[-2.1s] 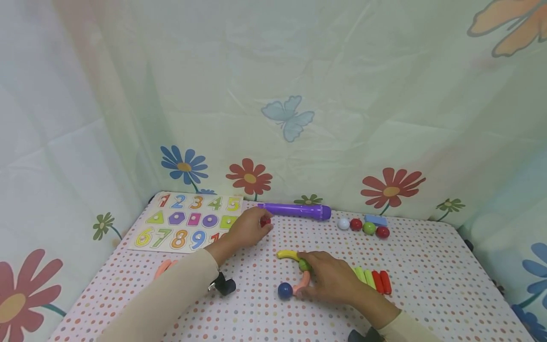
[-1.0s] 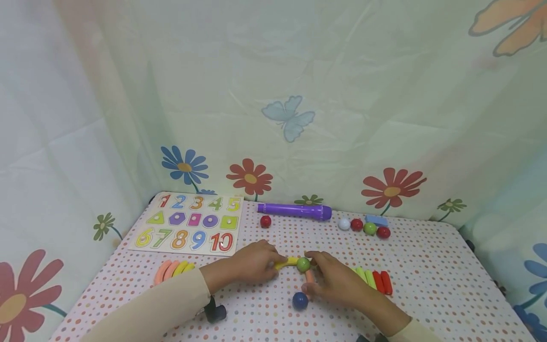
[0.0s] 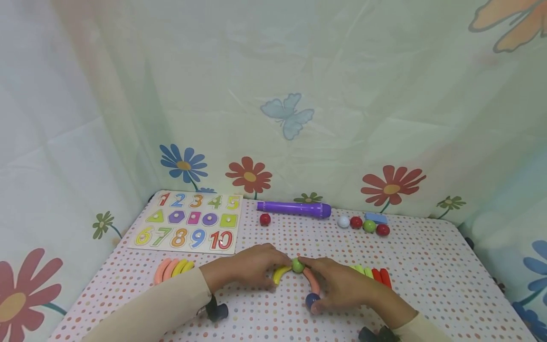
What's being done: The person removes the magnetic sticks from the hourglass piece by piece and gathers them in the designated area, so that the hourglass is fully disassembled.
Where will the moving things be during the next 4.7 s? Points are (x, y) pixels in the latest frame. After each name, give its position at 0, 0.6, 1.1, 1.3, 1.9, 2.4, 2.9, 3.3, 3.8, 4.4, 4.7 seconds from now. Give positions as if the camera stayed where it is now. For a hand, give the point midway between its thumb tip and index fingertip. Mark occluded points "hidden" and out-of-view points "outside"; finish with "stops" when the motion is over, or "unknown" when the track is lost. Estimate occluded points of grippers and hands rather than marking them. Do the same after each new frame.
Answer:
yellow curved magnetic stick: (279, 273) (279, 276) (274, 278) (265, 277) (237, 275) (217, 275) (200, 275) (193, 276) stops
left hand: (297, 277) (295, 281) (291, 282) (282, 280) (255, 280) (235, 280) (219, 279) (212, 279) (212, 281) (231, 273) (257, 282)

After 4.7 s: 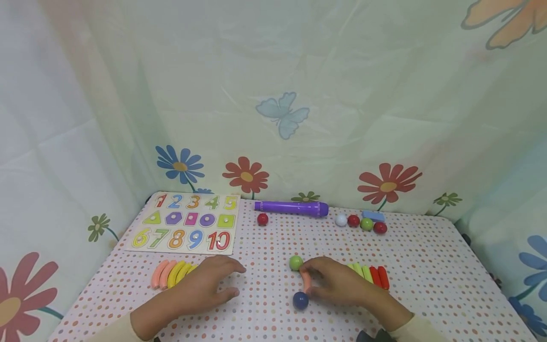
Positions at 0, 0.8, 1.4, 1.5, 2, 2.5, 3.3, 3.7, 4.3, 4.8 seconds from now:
dark blue magnetic ball: (301, 300) (296, 298) (295, 297) (295, 297) (295, 296) (290, 296) (263, 241) (256, 225) (251, 219) (253, 219)
left hand: (255, 283) (304, 296) (310, 300) (310, 301) (309, 300) (303, 298) (278, 242) (270, 227) (265, 220) (266, 219)

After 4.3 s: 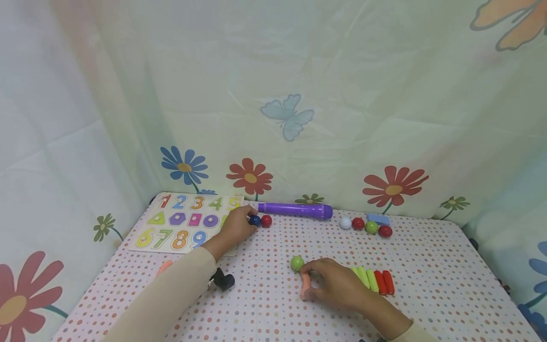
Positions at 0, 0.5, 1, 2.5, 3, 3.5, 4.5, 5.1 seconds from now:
green magnetic ball: (297, 263) (297, 264) (297, 263) (294, 265) (294, 266) (294, 267) (293, 249) (292, 226)
left hand: (268, 221) (270, 220) (275, 223) (308, 288) (313, 295) stops
right hand: (313, 284) (313, 285) (313, 284) (311, 284) (310, 266) (306, 264) (305, 246) (304, 224)

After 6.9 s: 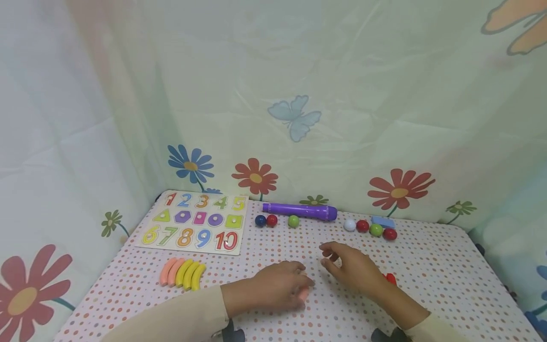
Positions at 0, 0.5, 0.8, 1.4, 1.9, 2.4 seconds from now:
pink curved magnetic stick: (303, 292) (302, 293) (299, 291) (288, 291) (268, 291) (235, 285)
left hand: (321, 297) (317, 298) (313, 295) (307, 294) (287, 295) (258, 289)
right hand: (333, 256) (331, 276) (332, 278) (333, 283) (330, 290) (329, 292)

